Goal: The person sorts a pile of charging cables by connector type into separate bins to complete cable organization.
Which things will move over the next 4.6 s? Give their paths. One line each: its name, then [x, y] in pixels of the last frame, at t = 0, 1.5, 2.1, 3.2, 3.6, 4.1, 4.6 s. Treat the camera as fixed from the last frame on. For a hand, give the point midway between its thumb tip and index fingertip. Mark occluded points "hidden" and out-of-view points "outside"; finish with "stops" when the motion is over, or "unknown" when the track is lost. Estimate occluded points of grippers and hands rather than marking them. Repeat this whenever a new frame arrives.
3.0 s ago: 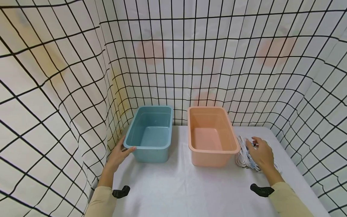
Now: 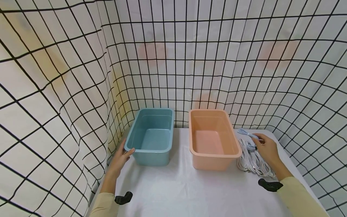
small light blue bundled cable: [248, 134] [199, 114] [179, 115] [160, 133] stops
right hand: [255, 136] [204, 114] [184, 114] [167, 112] [171, 115] [175, 115] [185, 115]

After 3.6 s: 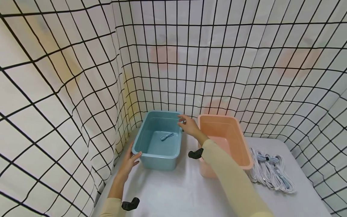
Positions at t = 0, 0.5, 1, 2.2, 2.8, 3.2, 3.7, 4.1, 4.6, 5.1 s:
right hand: [180, 119] [184, 120] [195, 121] [217, 126] [227, 127] [240, 130] [256, 137] [267, 144] [278, 157] [287, 172]

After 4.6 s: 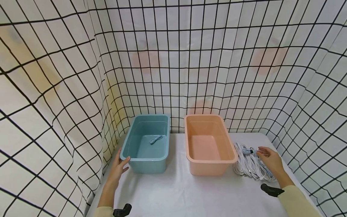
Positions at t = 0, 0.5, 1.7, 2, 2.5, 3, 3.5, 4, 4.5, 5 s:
small light blue bundled cable: [266, 169] [266, 169] [264, 165] [265, 161] [262, 153] [253, 140] [244, 134] [235, 129] [221, 123] [203, 119]
right hand: [259, 149] [268, 162] [270, 166] [270, 162] [267, 154] [258, 142] [249, 135] [240, 130] [225, 124] [207, 119]

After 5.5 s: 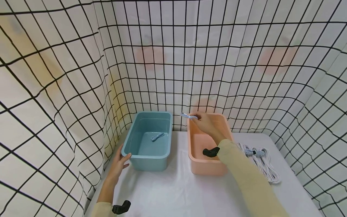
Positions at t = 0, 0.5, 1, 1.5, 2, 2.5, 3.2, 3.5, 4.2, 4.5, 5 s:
small light blue bundled cable: [189, 116] [174, 119] [160, 117] [154, 141] stops
right hand: [193, 117] [179, 119] [167, 114] [170, 114] [171, 116] [176, 116] [187, 114] [193, 115] [221, 117] [231, 118] [244, 125]

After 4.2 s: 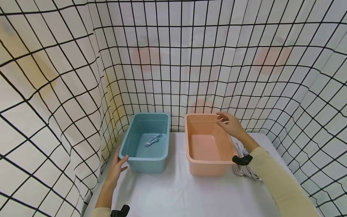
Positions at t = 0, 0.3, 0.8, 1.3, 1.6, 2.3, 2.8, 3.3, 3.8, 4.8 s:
light blue cable with black strap: [252, 152] [252, 152] [252, 152] [252, 152] [252, 152] [252, 153] [252, 153] [252, 149] [253, 142] [243, 128]
right hand: [218, 117] [228, 118] [241, 125] [251, 134] [256, 142] [257, 157] [256, 156] [256, 152] [257, 144] [246, 130]

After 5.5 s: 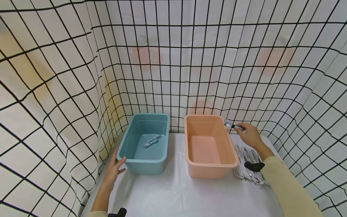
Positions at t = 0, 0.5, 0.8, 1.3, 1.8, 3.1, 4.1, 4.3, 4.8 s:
light blue cable with black strap: [234, 126] [226, 125] [221, 123] [205, 121] [192, 119] [158, 128] [163, 148] stops
right hand: [237, 127] [230, 126] [224, 124] [208, 122] [193, 119] [164, 114] [175, 115] [178, 114] [190, 112]

